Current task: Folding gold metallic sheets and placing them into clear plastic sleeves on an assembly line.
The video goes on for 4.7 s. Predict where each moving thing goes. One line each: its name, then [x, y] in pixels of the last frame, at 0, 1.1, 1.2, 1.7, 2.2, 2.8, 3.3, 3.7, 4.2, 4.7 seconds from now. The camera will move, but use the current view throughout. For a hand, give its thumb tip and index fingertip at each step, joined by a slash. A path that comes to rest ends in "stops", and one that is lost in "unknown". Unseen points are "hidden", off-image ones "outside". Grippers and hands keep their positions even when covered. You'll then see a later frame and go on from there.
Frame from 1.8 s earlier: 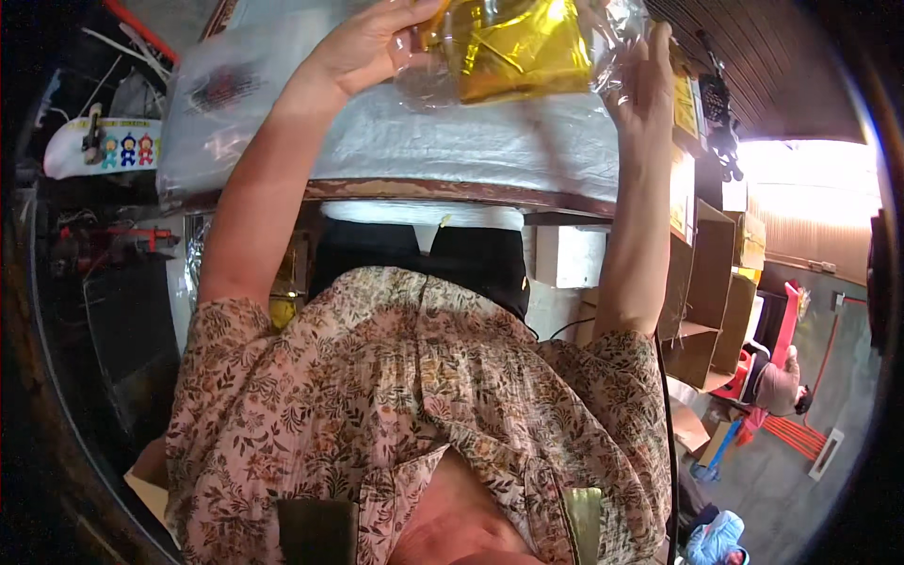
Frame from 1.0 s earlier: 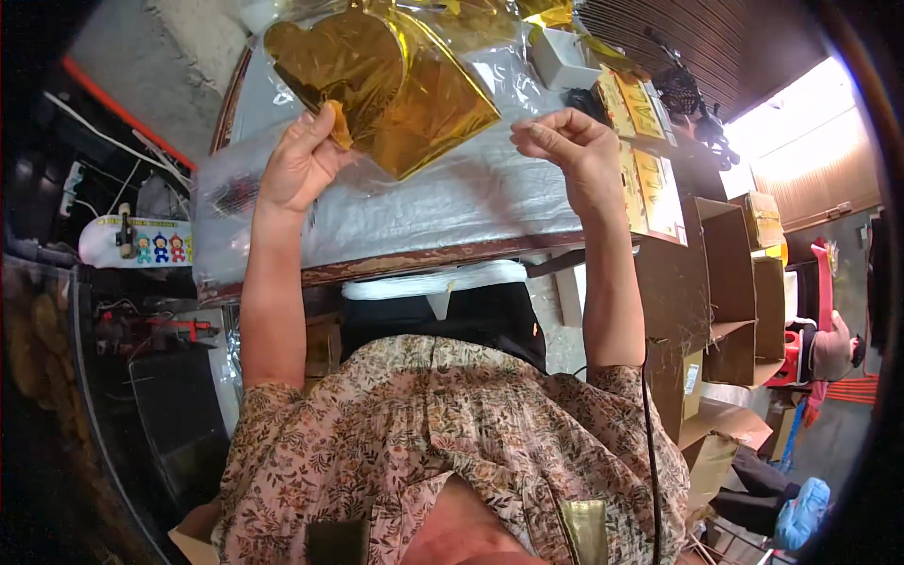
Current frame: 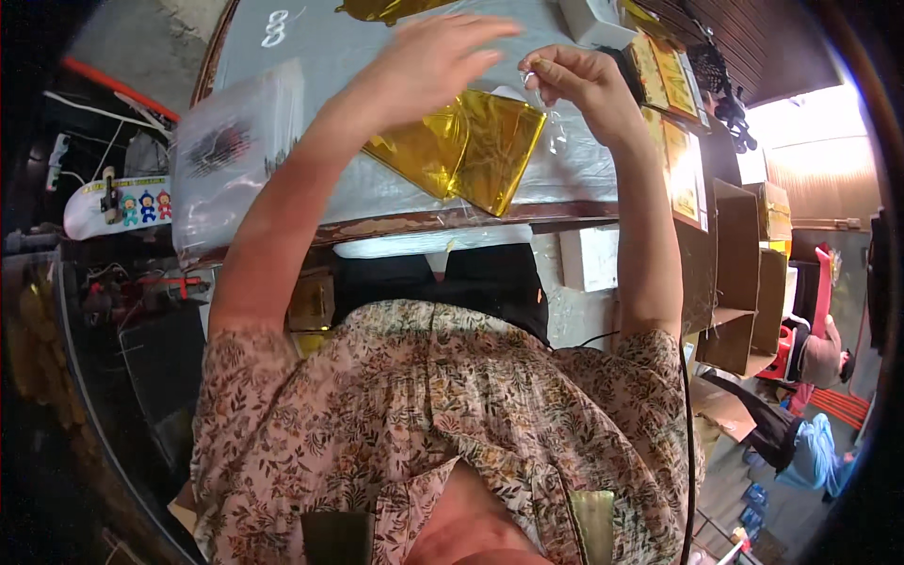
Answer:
gold foil balloon sheet: [459, 148] [453, 137] [453, 137] [455, 136] [448, 137] [448, 137] [446, 137] [446, 135] stops
clear plastic sleeve: [466, 148] [459, 129] [459, 129] [461, 127] [453, 130] [453, 130] [450, 130] [454, 131] [455, 135] [462, 139]
left hand: [496, 61]/[496, 43] [490, 29]/[482, 40] [502, 30]/[495, 37] [514, 39]/[509, 38] [488, 51]/[487, 52] [487, 36]/[480, 50] [497, 39]/[494, 51] [501, 50]/[500, 45] [499, 52]/[495, 57] [468, 57]/[466, 46]
right hand: [540, 67]/[524, 69] [535, 68]/[532, 69] [534, 66]/[530, 67] [531, 64]/[530, 66] [535, 64]/[525, 66] [521, 74]/[528, 81] [523, 79]/[514, 75] [524, 68]/[528, 66] [536, 65]/[536, 61] [521, 97]/[519, 106]

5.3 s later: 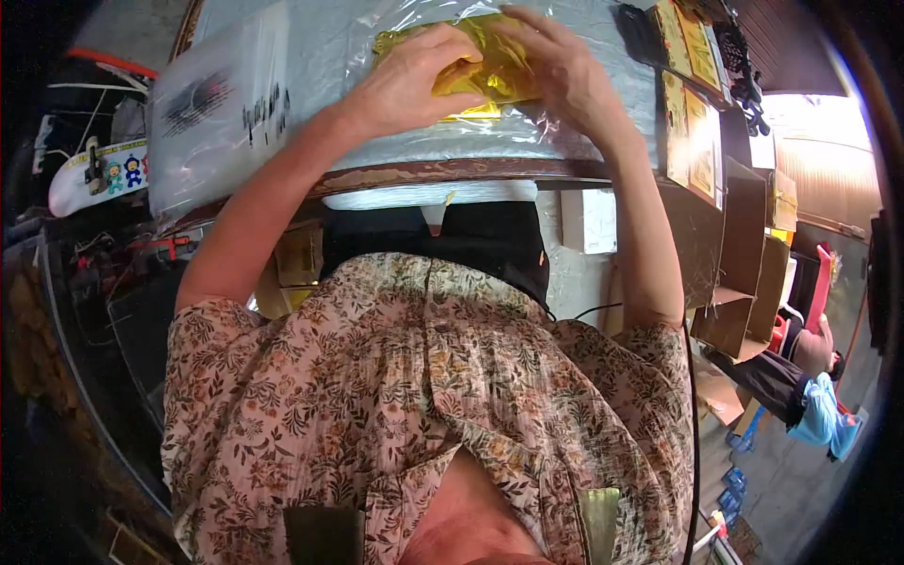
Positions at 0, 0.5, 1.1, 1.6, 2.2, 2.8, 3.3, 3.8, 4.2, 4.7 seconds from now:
gold foil balloon sheet: [480, 64] [451, 94] [461, 77] [475, 78] [444, 71] [455, 55] outside outside [422, 48] [435, 87]
clear plastic sleeve: [483, 73] [459, 82] [465, 70] [469, 69] [454, 57] [460, 36] outside outside [465, 59] [465, 84]
left hand: [472, 90]/[475, 52] [459, 60]/[475, 29] [462, 70]/[468, 26] [465, 69]/[478, 27] [386, 8]/[372, 12] [358, 3]/outside outside unknown
right hand: [530, 54]/[507, 22] [510, 88]/[484, 69] [485, 133]/[481, 85] [497, 142]/[495, 133] [551, 44]/[558, 43] [623, 20]/[602, 8] [704, 23]/outside outside [579, 78]/[565, 67] [559, 57]/[561, 42]

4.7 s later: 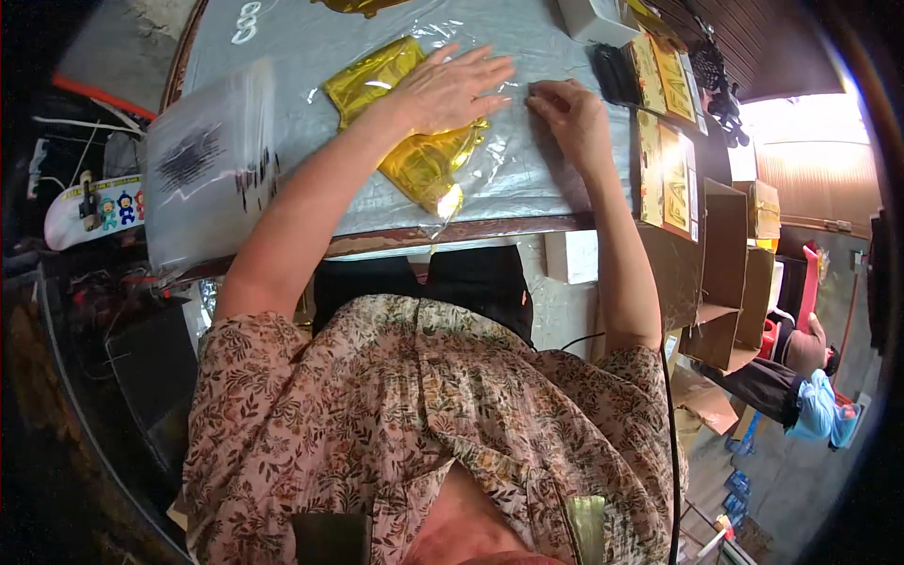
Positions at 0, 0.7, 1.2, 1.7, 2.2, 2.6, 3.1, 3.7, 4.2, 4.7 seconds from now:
gold foil balloon sheet: [417, 138] [414, 141] [419, 128] [434, 126] [424, 127] [421, 134] [415, 133] [396, 113] [396, 113] [428, 116]
clear plastic sleeve: [445, 134] [444, 140] [455, 128] [465, 118] [450, 116] [447, 129] [442, 132] [488, 139] [445, 110] [459, 99]
left hand: [503, 105]/[511, 68] [502, 104]/[511, 68] [527, 55]/[535, 35] [524, 46]/[517, 55] [500, 39]/[496, 46] [484, 92]/[500, 54] [477, 93]/[492, 58] [519, 120]/[501, 86] [541, 168]/[528, 155] [392, 70]/[362, 53]
right hand: [536, 102]/[537, 85] [552, 113]/[562, 109] [565, 100]/[566, 95] [564, 71]/[559, 64] [526, 65]/[513, 39] [538, 84]/[533, 77] [529, 141]/[511, 100] [583, 183]/[551, 165] [525, 160]/[513, 123] [479, 92]/[496, 94]

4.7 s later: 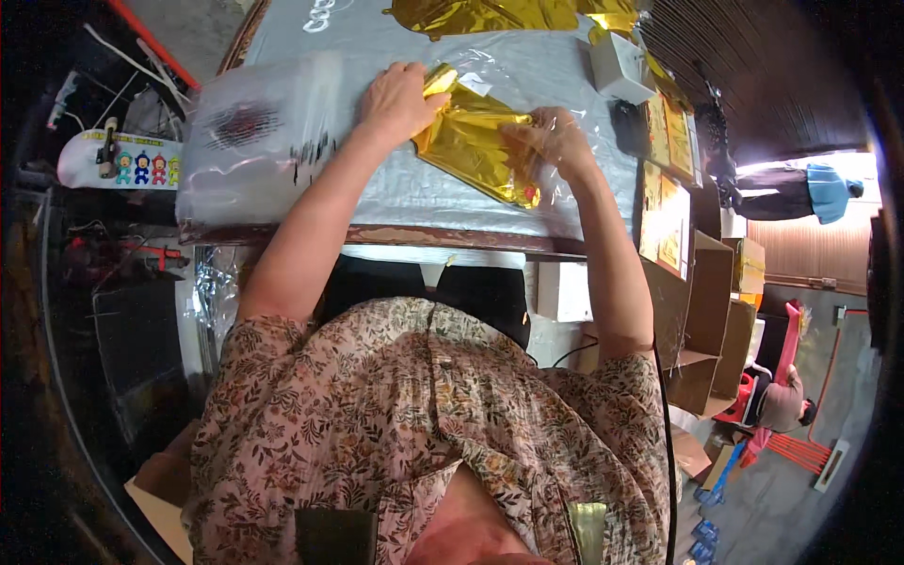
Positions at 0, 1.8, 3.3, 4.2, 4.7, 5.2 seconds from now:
gold foil balloon sheet: [473, 138] [590, 108] [574, 161] [495, 114] [643, 77] [565, 16]
clear plastic sleeve: [494, 130] [195, 339] hidden hidden hidden hidden
left hand: [443, 93]/[418, 72] [162, 326]/[171, 325] [481, 131]/[535, 117] [447, 34]/[480, 41] [468, 59]/[511, 96] [502, 80]/[526, 92]
right hand: [512, 127]/[525, 132] [635, 124]/[633, 122] [607, 122]/[560, 138] [552, 216]/[535, 191] [714, 70]/[711, 45] unknown

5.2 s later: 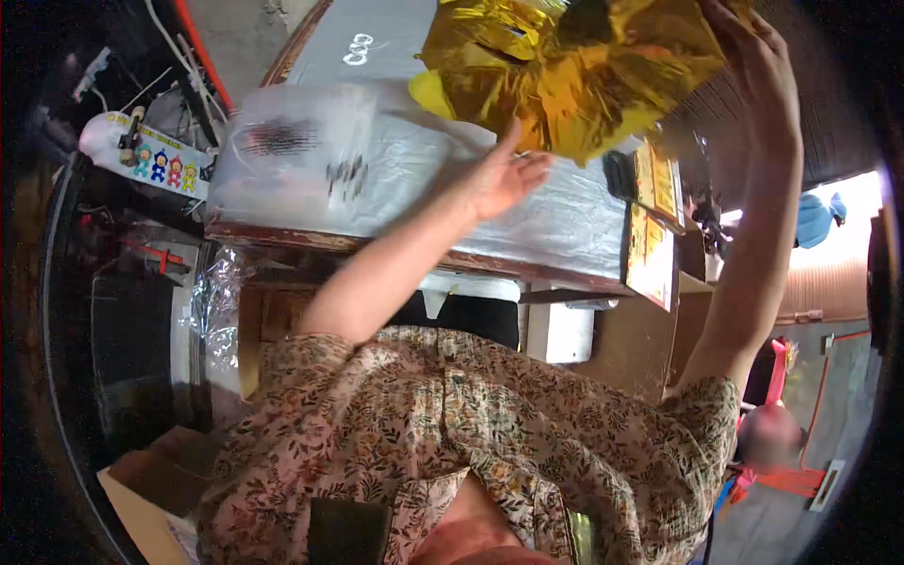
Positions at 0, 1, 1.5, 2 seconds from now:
gold foil balloon sheet: [579, 78] [378, 20] [373, 1] [351, 15]
left hand: [519, 128]/[537, 140] outside [320, 14]/[304, 16] outside
right hand: [714, 2]/outside [363, 58]/[375, 44] [377, 11]/[369, 11] [379, 15]/[373, 13]

